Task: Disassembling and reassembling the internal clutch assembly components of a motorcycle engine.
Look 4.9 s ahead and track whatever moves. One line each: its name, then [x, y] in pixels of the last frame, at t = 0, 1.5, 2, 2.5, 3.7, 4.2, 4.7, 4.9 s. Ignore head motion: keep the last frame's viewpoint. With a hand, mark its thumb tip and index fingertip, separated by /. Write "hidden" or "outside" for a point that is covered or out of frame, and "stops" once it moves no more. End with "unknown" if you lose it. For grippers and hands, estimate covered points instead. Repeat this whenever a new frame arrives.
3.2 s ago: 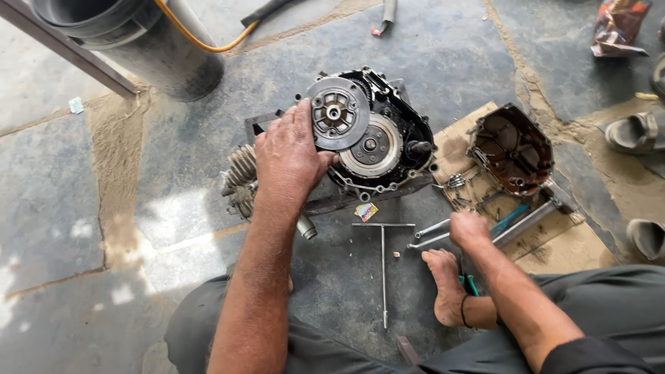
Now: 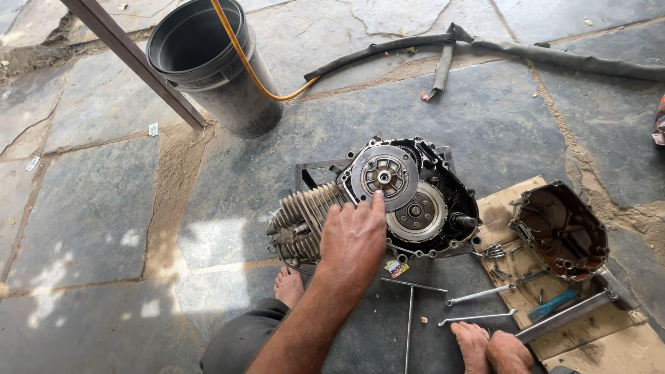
round steel clutch rotor: [384, 178] [383, 174] [380, 172] [382, 176] [379, 162] stops
left hand: [369, 232]/[374, 193] [350, 157]/[350, 152] [361, 171]/[366, 164] [358, 173]/[363, 165] [350, 166]/[351, 163] [425, 179]/[422, 177] [464, 213]/[460, 210] [480, 224]/[480, 219]

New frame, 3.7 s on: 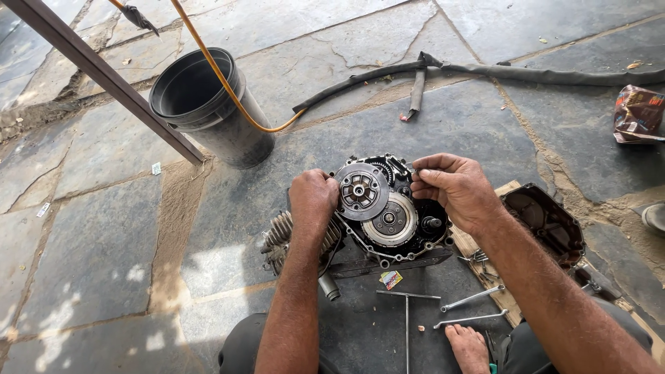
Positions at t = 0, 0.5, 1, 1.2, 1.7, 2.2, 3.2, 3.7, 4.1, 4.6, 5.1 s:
green-handled needle-nose pliers: [492, 359] [492, 359] [492, 359] [492, 359] [492, 359] [492, 359] [492, 359] [492, 359] [492, 359] [492, 359] [625, 175]
left hand: [330, 184]/[332, 182] [392, 188]/[390, 187] [431, 216]/[428, 213] [445, 223]/[445, 220] [441, 219]/[425, 216] [439, 236]/[431, 226] [387, 206]/[378, 192] [366, 205]/[358, 186] [335, 188]/[322, 175] [301, 168]/[287, 164] [331, 170]/[326, 164]
right hand: [423, 171]/[416, 166] [441, 157]/[410, 180] [458, 173]/[419, 205] [474, 179]/[434, 213] [562, 239]/[554, 234] [527, 289]/[521, 284] [622, 343]/[611, 326] outside outside unknown

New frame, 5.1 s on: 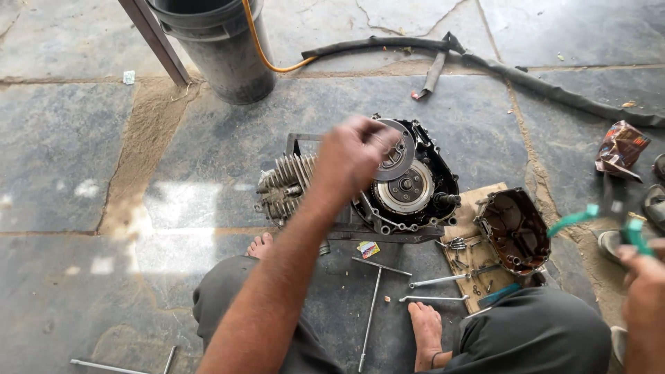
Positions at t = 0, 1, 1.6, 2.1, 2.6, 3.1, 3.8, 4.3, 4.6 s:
green-handled needle-nose pliers: [611, 216] [449, 191] [425, 176] [417, 184] [420, 174] [410, 174] [408, 182] [424, 177] [432, 166]
left hand: [398, 136]/[384, 129] [428, 177]/[446, 190] [402, 167]/[422, 178] [397, 174]/[413, 187] [402, 170]/[419, 181] [392, 174]/[412, 184] [393, 166]/[416, 181] [426, 172]/[429, 179] [425, 149]/[421, 162]
right hand: [644, 259]/[644, 255] [453, 202]/[469, 164] [429, 179]/[425, 164] [416, 202]/[412, 191] [423, 182]/[415, 171] [411, 194]/[405, 180] [434, 208]/[417, 184] [461, 180]/[433, 182] [448, 143]/[433, 174]

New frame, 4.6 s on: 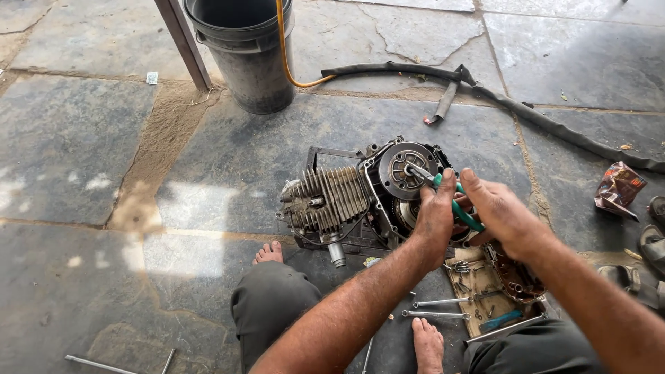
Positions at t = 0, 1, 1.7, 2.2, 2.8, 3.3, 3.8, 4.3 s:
green-handled needle-nose pliers: [441, 188] [436, 186] [436, 183] [439, 182] [445, 186] [446, 192] [485, 150] [520, 230]
left hand: [445, 171]/[436, 183] [452, 180]/[445, 191] [456, 179]/[448, 186] [463, 172]/[454, 185] [461, 180]/[452, 192] [475, 188]/[482, 189] [471, 169]/[485, 118] [432, 182]/[403, 131]
right hand: [468, 168]/[448, 195] [452, 211]/[437, 196] [451, 208]/[436, 189] [460, 199]/[439, 193] [462, 193]/[455, 207] [462, 215]/[450, 206] [483, 210]/[494, 163] [507, 253]/[504, 235]

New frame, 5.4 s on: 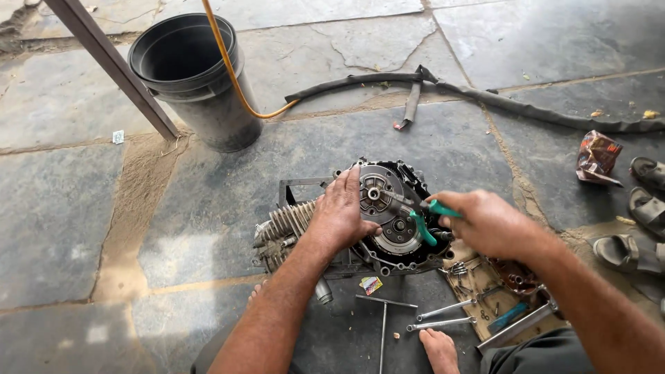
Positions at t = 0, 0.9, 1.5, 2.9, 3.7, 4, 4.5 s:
green-handled needle-nose pliers: [421, 212] [440, 198] [436, 202] [407, 205] [399, 191] [404, 193] [408, 184]
round steel clutch rotor: [374, 194] [379, 190] [379, 190] [367, 191] stops
left hand: [381, 235]/[353, 165] [441, 198]/[451, 197] [414, 283]/[393, 256] [375, 229]/[363, 161] [379, 231]/[361, 157] [378, 227]/[363, 160] [370, 227]/[339, 153]
right hand: [441, 219]/[427, 201] [449, 196]/[441, 160] [429, 175]/[419, 180] [396, 200]/[393, 192] [390, 190]/[388, 176] [396, 192]/[396, 181] [394, 185]/[389, 171]

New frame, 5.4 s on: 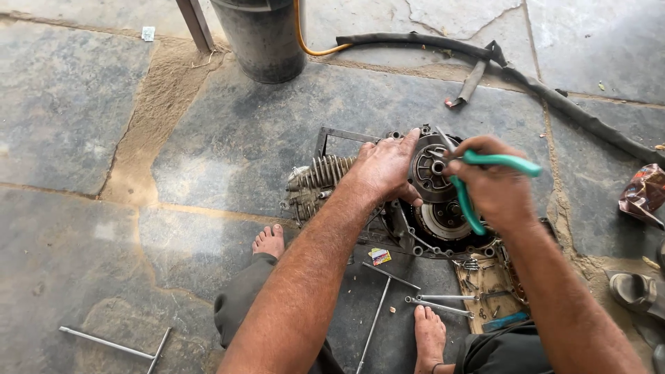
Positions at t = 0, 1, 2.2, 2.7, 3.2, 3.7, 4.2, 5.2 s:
green-handled needle-nose pliers: [468, 168] [479, 173] [446, 118] [447, 114] [513, 94] [551, 225] [511, 213] [499, 198]
round steel clutch rotor: [437, 168] [434, 166] [435, 168] [436, 168] [436, 170] [438, 172] [455, 171] [449, 165]
left hand: [416, 210]/[412, 129] [418, 209]/[408, 127] [424, 209]/[409, 133] [424, 204]/[410, 134] [425, 205]/[417, 129] [414, 219]/[444, 147] [423, 212]/[439, 134] [418, 208]/[434, 144]
right hand: [450, 164]/[452, 157] [458, 163]/[461, 168] [404, 118]/[423, 129] [410, 103]/[420, 117] [546, 30]/[515, 71] [606, 193]/[539, 205] [514, 197]/[495, 190] [499, 184]/[489, 179]

